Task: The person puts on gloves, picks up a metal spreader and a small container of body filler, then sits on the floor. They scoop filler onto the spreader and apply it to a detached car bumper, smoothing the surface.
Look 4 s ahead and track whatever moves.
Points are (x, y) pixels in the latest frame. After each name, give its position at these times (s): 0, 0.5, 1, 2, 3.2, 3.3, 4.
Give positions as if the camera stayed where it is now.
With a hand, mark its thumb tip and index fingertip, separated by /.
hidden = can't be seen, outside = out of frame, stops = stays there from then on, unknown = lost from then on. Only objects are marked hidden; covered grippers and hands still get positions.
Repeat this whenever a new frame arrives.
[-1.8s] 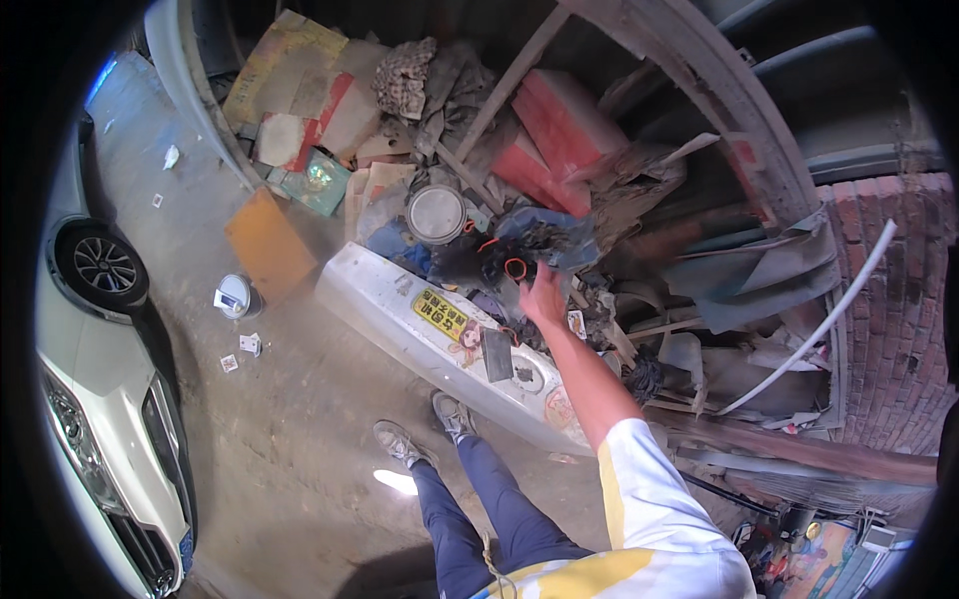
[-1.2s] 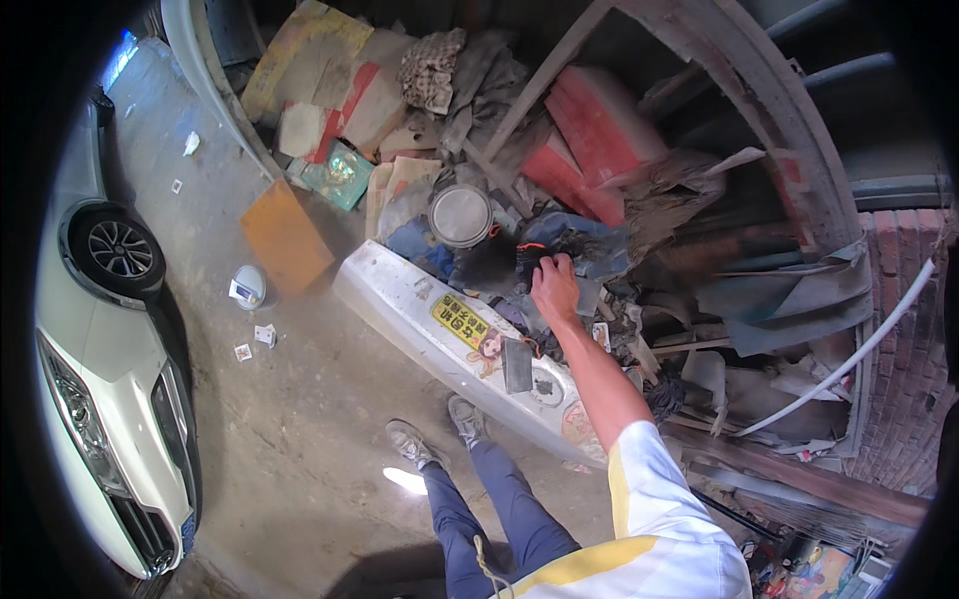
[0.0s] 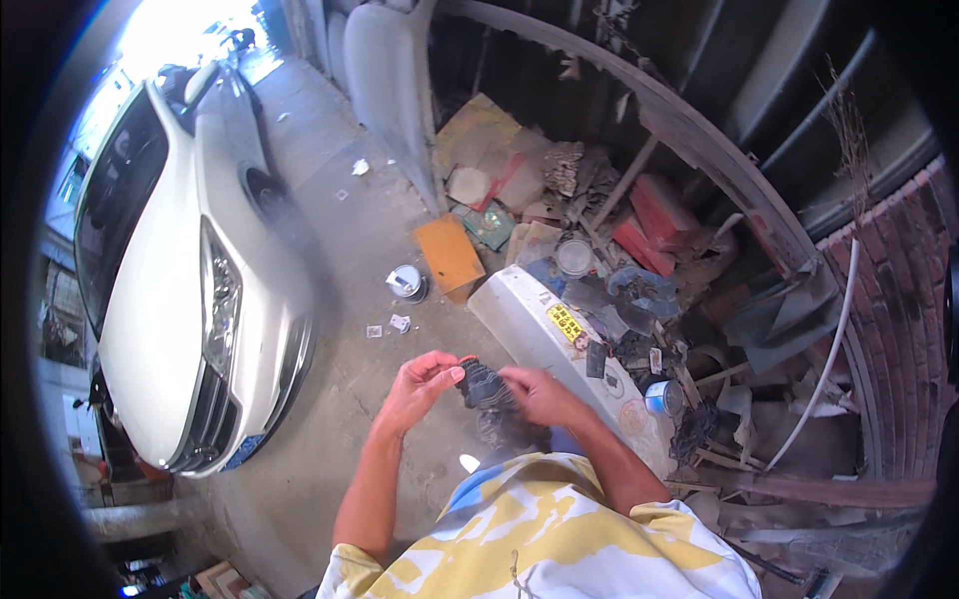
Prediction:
left hand: (460, 374)/(462, 370) (448, 420)/(457, 403) (480, 469)/(487, 463) (411, 380)/(423, 363) (403, 372)/(424, 357) (402, 367)/(419, 353) (383, 340)/(397, 322)
right hand: (504, 383)/(499, 384) (471, 388)/(478, 402) (466, 424)/(472, 421) (412, 443)/(427, 444) (415, 433)/(422, 427) (415, 437)/(420, 431) (392, 460)/(399, 458)

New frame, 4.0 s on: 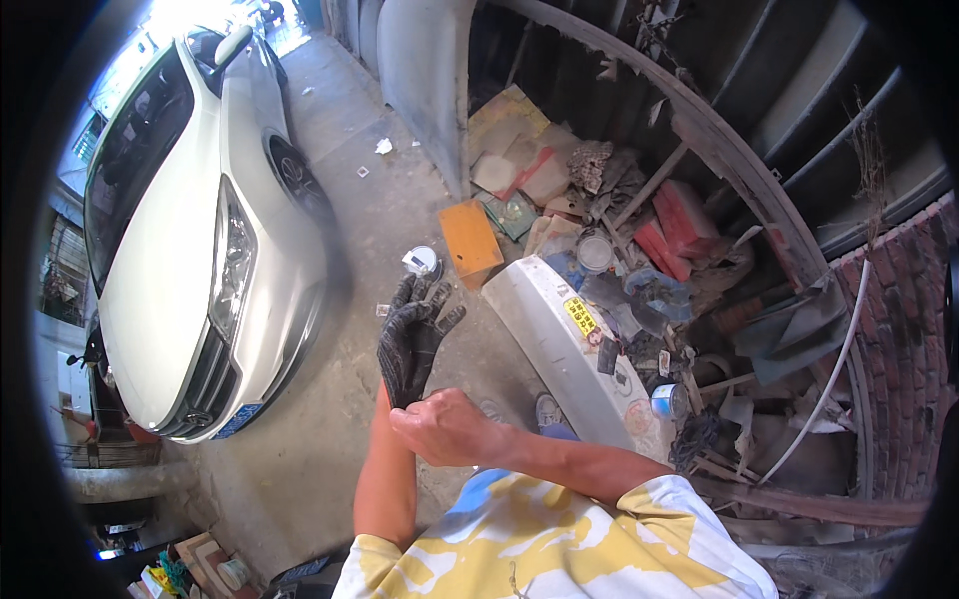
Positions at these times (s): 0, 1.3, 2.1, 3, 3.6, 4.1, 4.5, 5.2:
left hand: (410, 308)/(425, 293) (424, 319)/(435, 327) (484, 352)/(480, 351) (489, 375)/(488, 396) (506, 386)/(493, 383) (496, 386)/(485, 382) (505, 405)/(495, 408) (508, 411)/(500, 407)
right hand: (410, 432)/(418, 431) (520, 328)/(512, 325) (504, 359)/(500, 342) (495, 386)/(490, 369) (503, 348)/(496, 342) (461, 332)/(445, 320) (473, 341)/(457, 314) (457, 363)/(467, 332)

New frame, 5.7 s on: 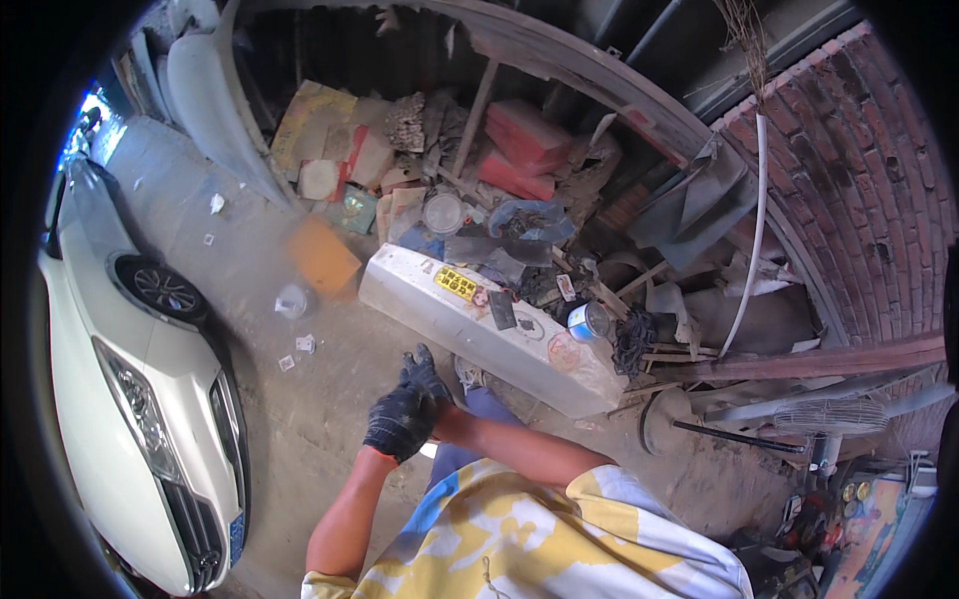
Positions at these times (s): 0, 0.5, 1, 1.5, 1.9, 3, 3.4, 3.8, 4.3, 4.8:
long metal spreader blade: (499, 252) (499, 252) (492, 258) (493, 263) (478, 287) (172, 356) (185, 352) (203, 303) (209, 356) (207, 340)
small dark metal spreader: (502, 310) (495, 301) (498, 275) (517, 267) (534, 259) (170, 313) (196, 337) (200, 295) (200, 349) (204, 330)
left hand: (432, 408)/(428, 400) (448, 348)/(441, 342) (443, 268)/(438, 261) (467, 271)/(469, 273) (440, 301)/(447, 303) (204, 385)/(199, 379) (221, 377)/(219, 368) (298, 377)/(296, 366) (375, 433)/(372, 423) (326, 358)/(328, 354)
right hand: (401, 403)/(400, 378) (481, 309)/(484, 309) (503, 285)/(517, 264) (522, 285)/(525, 258) (532, 267)/(537, 250) (184, 310)/(187, 296) (207, 323)/(210, 330) (201, 284)/(205, 289) (200, 333)/(205, 338) (203, 321)/(207, 323)

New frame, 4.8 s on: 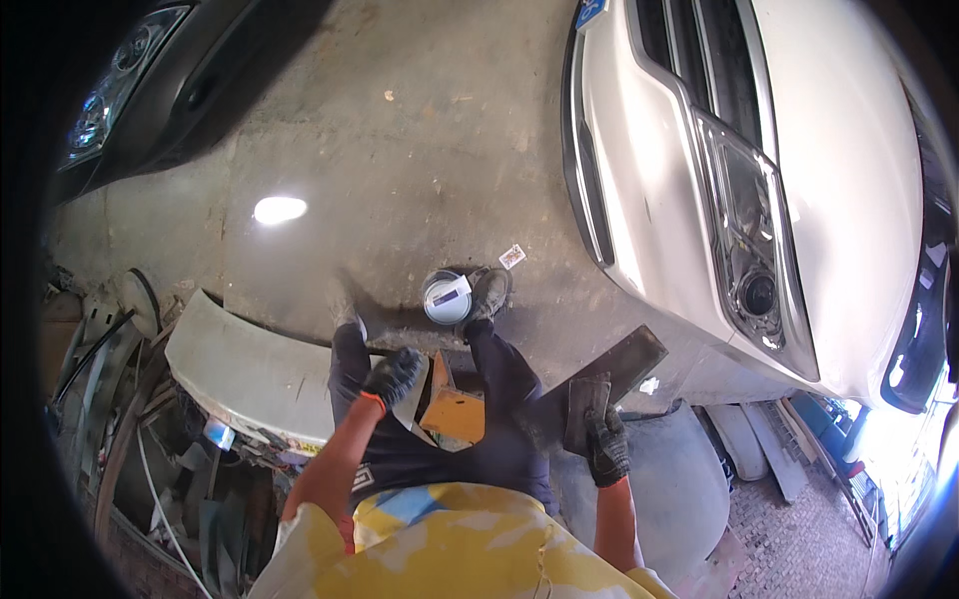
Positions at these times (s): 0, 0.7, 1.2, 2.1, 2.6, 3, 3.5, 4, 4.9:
long metal spreader blade: (587, 389) (530, 335) (500, 285) (482, 267) (432, 329) (395, 387) (406, 375) (461, 380) (427, 366)
small dark metal spreader: (586, 413) (524, 365) (493, 323) (467, 298) (440, 352) (440, 401) (509, 313) (390, 368) (420, 372)
body filler can with small box on lid: (447, 298) (447, 298) (456, 305) (387, 282) (372, 324) stops
left hand: (411, 362)/(414, 360) (395, 324)/(393, 323) (434, 290)/(435, 283) (372, 298)/(374, 286) (308, 285)/(309, 271) (324, 385)/(323, 366) (363, 410)/(366, 402) (411, 408)/(417, 395) (374, 411)/(384, 386)
right hand: (591, 413)/(589, 402) (524, 368)/(523, 362) (494, 327)/(496, 318) (469, 302)/(479, 276) (441, 364)/(430, 342) (449, 405)/(439, 392) (494, 322)/(501, 296) (412, 376)/(406, 350) (420, 381)/(410, 366)

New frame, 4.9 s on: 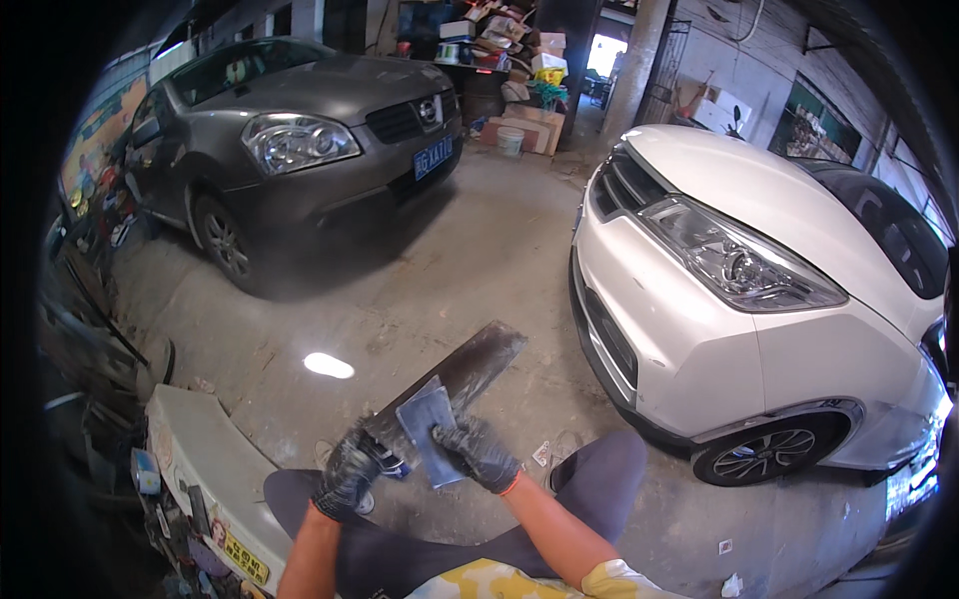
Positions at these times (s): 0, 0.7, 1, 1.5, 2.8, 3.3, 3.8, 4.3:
long metal spreader blade: (450, 385) (437, 386) (435, 377) (446, 434) (408, 433) (287, 393) (202, 529) (215, 527)
small dark metal spreader: (433, 433) (446, 403) (415, 419) (437, 396) (378, 398) (479, 346) (480, 401) (421, 473)
left hand: (362, 435)/(388, 416) (378, 439)/(363, 418) (383, 441)/(379, 422) (372, 415)/(391, 414) (425, 460)/(423, 423) (260, 452)/(277, 447) (227, 563)/(229, 547) (313, 500)/(335, 496)
right hand: (431, 438)/(423, 429) (428, 443)/(423, 421) (434, 432)/(437, 410) (451, 397)/(449, 385) (398, 394)/(403, 369) (480, 347)/(491, 329) (483, 398)/(484, 390) (427, 468)/(419, 450)

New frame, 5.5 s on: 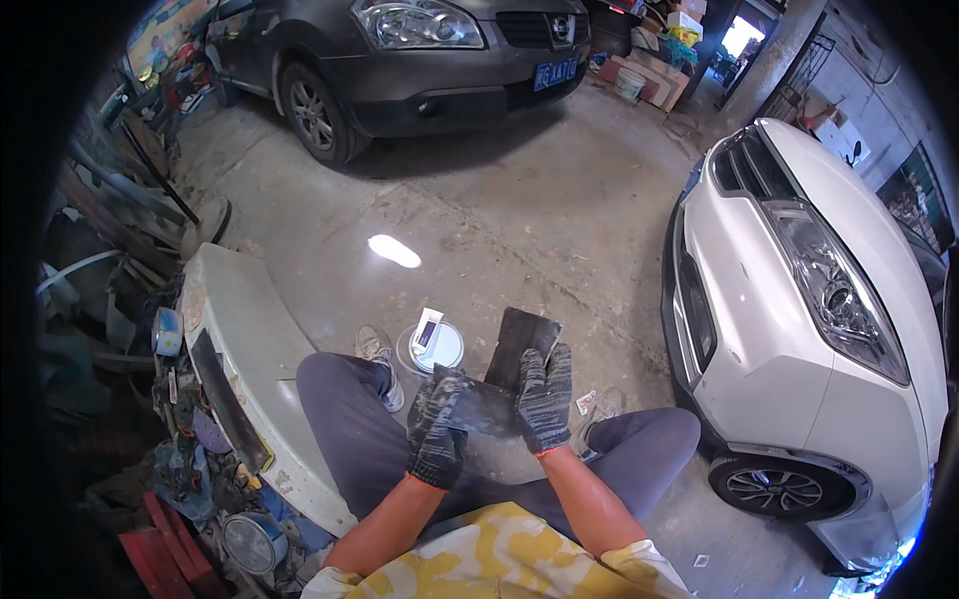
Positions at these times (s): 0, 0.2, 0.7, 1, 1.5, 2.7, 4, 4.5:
small dark metal spreader: (521, 349) (504, 353) (514, 360) (505, 370) (508, 398) (522, 403) (538, 351) (512, 393)
small gray metal spreader: (479, 407) (472, 399) (460, 381) (460, 378) (472, 366) (484, 362) (486, 391) (480, 367)
left hand: (452, 394)/(454, 375) (448, 375)/(455, 364) (473, 394)/(466, 395) (477, 386)/(472, 379) (479, 375)/(482, 363) (509, 366)/(505, 356) (486, 387)/(484, 380) (483, 366)/(482, 353)
right hand: (521, 359)/(534, 340) (506, 369)/(516, 345) (497, 376)/(509, 339) (500, 381)/(501, 351) (503, 389)/(498, 356) (547, 366)/(500, 366) (550, 355)/(553, 340) (529, 376)/(522, 355)

